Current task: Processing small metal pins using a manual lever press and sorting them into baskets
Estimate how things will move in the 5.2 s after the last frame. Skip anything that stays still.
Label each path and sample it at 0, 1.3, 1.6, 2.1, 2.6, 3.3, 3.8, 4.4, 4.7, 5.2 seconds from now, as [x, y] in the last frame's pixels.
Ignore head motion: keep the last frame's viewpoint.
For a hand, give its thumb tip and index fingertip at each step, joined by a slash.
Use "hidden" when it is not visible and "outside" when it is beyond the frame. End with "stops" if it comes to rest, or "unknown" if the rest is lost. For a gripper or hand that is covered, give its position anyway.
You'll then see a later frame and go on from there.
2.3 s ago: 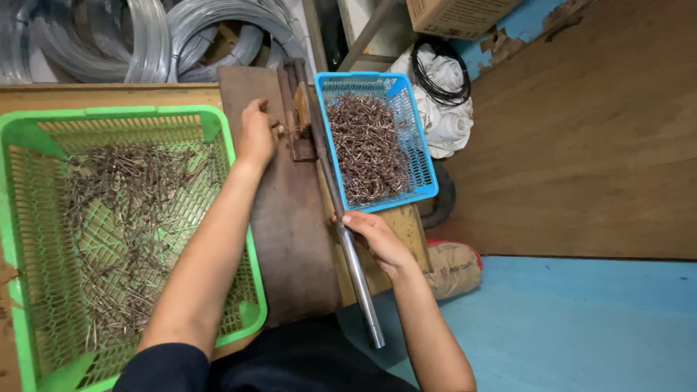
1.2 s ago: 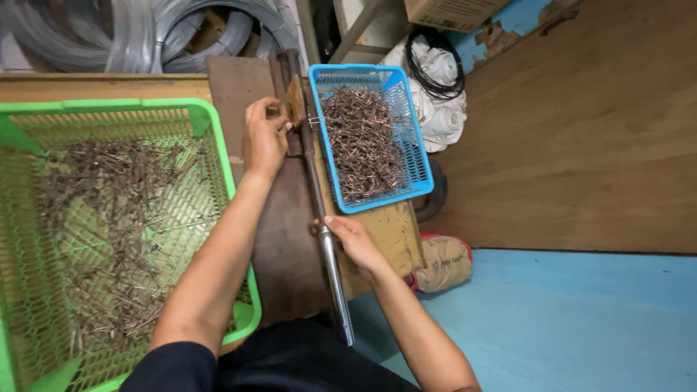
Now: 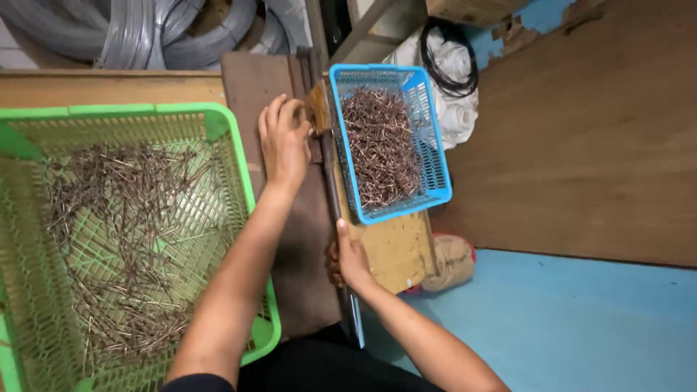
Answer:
steel press lever handle: [339, 238] [388, 222] [381, 228] [375, 234] [344, 242] stops
small copper-coloured metal pins: [316, 131] [317, 137] [317, 137] [318, 150] [320, 147] [343, 167] [369, 159] hidden hidden hidden
left hand: [310, 132]/[310, 128] [312, 136]/[312, 131] [313, 136]/[312, 131] [314, 151]/[314, 147] [310, 160]/[306, 151] [331, 169]/[330, 166] [360, 156]/[354, 160] [400, 103]/[398, 92] [284, 130]/[281, 124] [199, 270]/[193, 251]
right hand: [339, 220]/[331, 260] [437, 192]/[369, 215] [426, 197]/[369, 226] [417, 200]/[364, 227] [354, 219]/[345, 233] [357, 171]/[365, 164] [378, 155]/[384, 162] [458, 116]/[463, 104] [345, 145]/[346, 130] [215, 255]/[197, 234]

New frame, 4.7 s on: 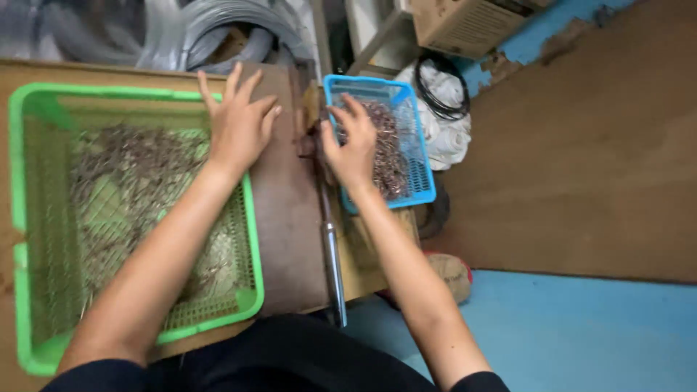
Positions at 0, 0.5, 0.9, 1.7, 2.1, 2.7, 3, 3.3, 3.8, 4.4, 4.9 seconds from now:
small copper-coloured metal pins: hidden hidden [195, 213] [194, 209] [177, 212] [189, 209] [173, 203] [175, 204] [185, 209] [193, 209] [193, 207]
left hand: [278, 110]/[276, 106] [196, 245]/[193, 227] [192, 225]/[185, 211] [187, 211]/[184, 199] [171, 213]/[160, 202] [184, 212]/[175, 197] [164, 203]/[161, 195] [163, 204]/[162, 199] [172, 213]/[158, 194] [120, 226]/[141, 208] [145, 232]/[148, 197]
right hand: [328, 122]/[329, 108] [213, 229]/[198, 209] [207, 216]/[200, 201] [202, 210]/[189, 165] [187, 223]/[172, 198] [193, 220]/[188, 212] [190, 215]/[179, 204] [191, 212]/[183, 204] [196, 205]/[187, 205] [200, 205]/[192, 208] [199, 204]/[193, 207]

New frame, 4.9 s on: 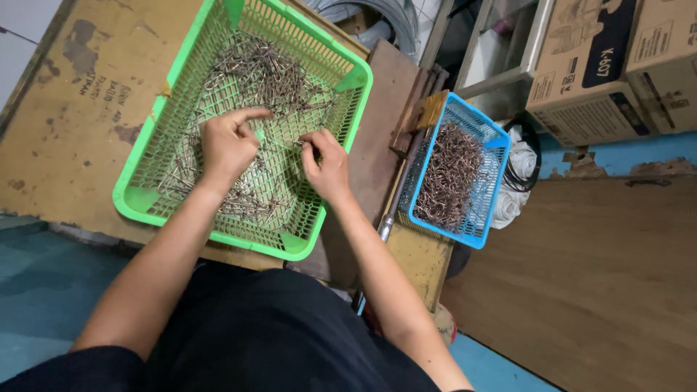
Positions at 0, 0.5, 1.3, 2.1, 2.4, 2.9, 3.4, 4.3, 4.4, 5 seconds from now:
steel press lever handle: [387, 221] [387, 221] [389, 219] [410, 222] [420, 221] [416, 221] [414, 219] [411, 221] stops
small copper-coloured metal pins: [300, 143] [298, 142] [358, 120] [406, 114] [405, 116] [402, 116] [400, 116] [406, 121] [404, 121] [408, 126]
left hand: [253, 143]/[274, 115] [287, 142]/[293, 136] [350, 116]/[345, 111] [400, 112]/[399, 109] [396, 108]/[399, 112] [390, 112]/[391, 109] [388, 111]/[383, 107] [391, 108]/[396, 103] [391, 106]/[392, 109] [405, 126]/[405, 119]
right hand: [305, 143]/[299, 143] [306, 142]/[299, 141] [407, 197]/[424, 185] [421, 209]/[405, 212] [435, 213]/[413, 209] [428, 210]/[409, 210] [429, 212]/[407, 209] [424, 212]/[404, 209] [424, 215]/[405, 210] [418, 210]/[406, 210]

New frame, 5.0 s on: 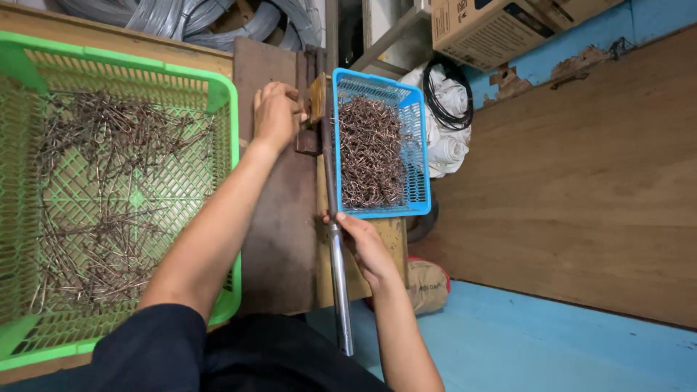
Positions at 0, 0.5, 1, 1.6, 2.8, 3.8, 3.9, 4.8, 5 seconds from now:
steel press lever handle: [334, 228] [332, 230] [323, 229] [322, 225] [320, 228] [319, 224] [317, 221] [322, 230] [336, 226]
left hand: [306, 118]/[303, 111] [302, 116]/[301, 113] [308, 117]/[303, 101] [307, 113]/[303, 106] [304, 111]/[303, 102] [311, 114]/[302, 84] [311, 113]/[302, 85] [307, 120]/[307, 115] [305, 126]/[304, 121]
right hand: [337, 212]/[327, 214] [330, 215]/[323, 214] [320, 219]/[313, 217] [326, 198]/[312, 233] [326, 194]/[312, 234] [316, 202]/[304, 237] [317, 198]/[302, 236] [333, 206]/[312, 218] [360, 198]/[323, 214]

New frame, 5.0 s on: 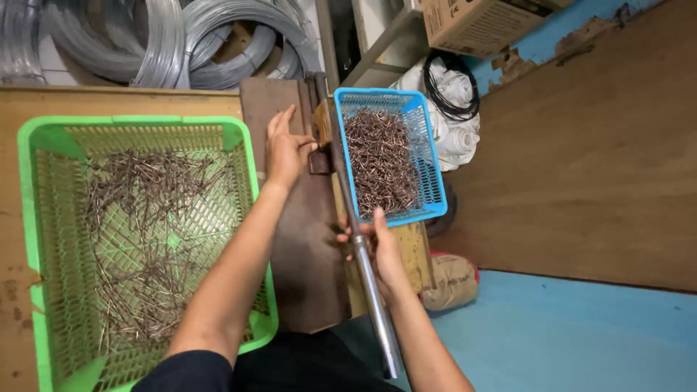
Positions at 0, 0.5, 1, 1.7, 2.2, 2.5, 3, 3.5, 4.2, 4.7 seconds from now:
steel press lever handle: [358, 240] [369, 230] [347, 242] stops
small copper-coloured metal pins: [319, 146] [326, 150] [320, 167] [349, 194] [414, 137] hidden hidden hidden hidden hidden
small copper-coloured metal pins: hidden hidden hidden hidden hidden hidden hidden hidden [196, 233] [283, 216]
left hand: [316, 145]/[314, 140] [320, 152]/[318, 145] [312, 171]/[308, 164] [343, 195]/[342, 189] [406, 134]/[410, 134] [386, 138]/[389, 126] [218, 220]/[216, 211] [170, 248]/[165, 232] [197, 226]/[180, 209] [273, 232]/[278, 220]
right hand: [377, 210]/[345, 230] [391, 199]/[354, 217] [358, 221]/[337, 232] [371, 207]/[378, 198] [424, 141]/[428, 144] [424, 151]/[428, 148] [262, 197]/[260, 192] [213, 254]/[207, 234] [201, 240]/[196, 233] [288, 204]/[296, 187]

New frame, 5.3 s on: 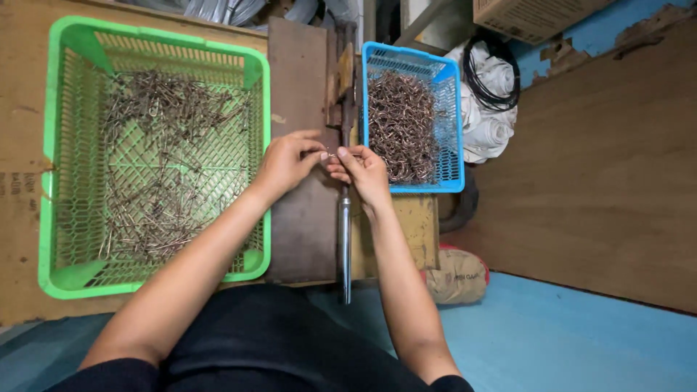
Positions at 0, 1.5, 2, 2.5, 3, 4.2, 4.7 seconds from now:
steel press lever handle: [345, 201] [366, 196] [363, 199] [358, 199] [350, 204] stops
small copper-coloured metal pins: [332, 155] [321, 95] [329, 96] [340, 99] stops
left hand: [324, 155]/[327, 150] [304, 95]/[304, 90] [323, 94]/[319, 91] [339, 99]/[336, 95] [337, 101]/[334, 99] [338, 98]/[333, 89] [337, 95]/[333, 88]
right hand: [341, 150]/[340, 150] [376, 181]/[362, 188] [373, 183]/[361, 188] [365, 182]/[356, 188] [358, 190]/[326, 205] [344, 182]/[328, 221] [354, 184]/[338, 217]

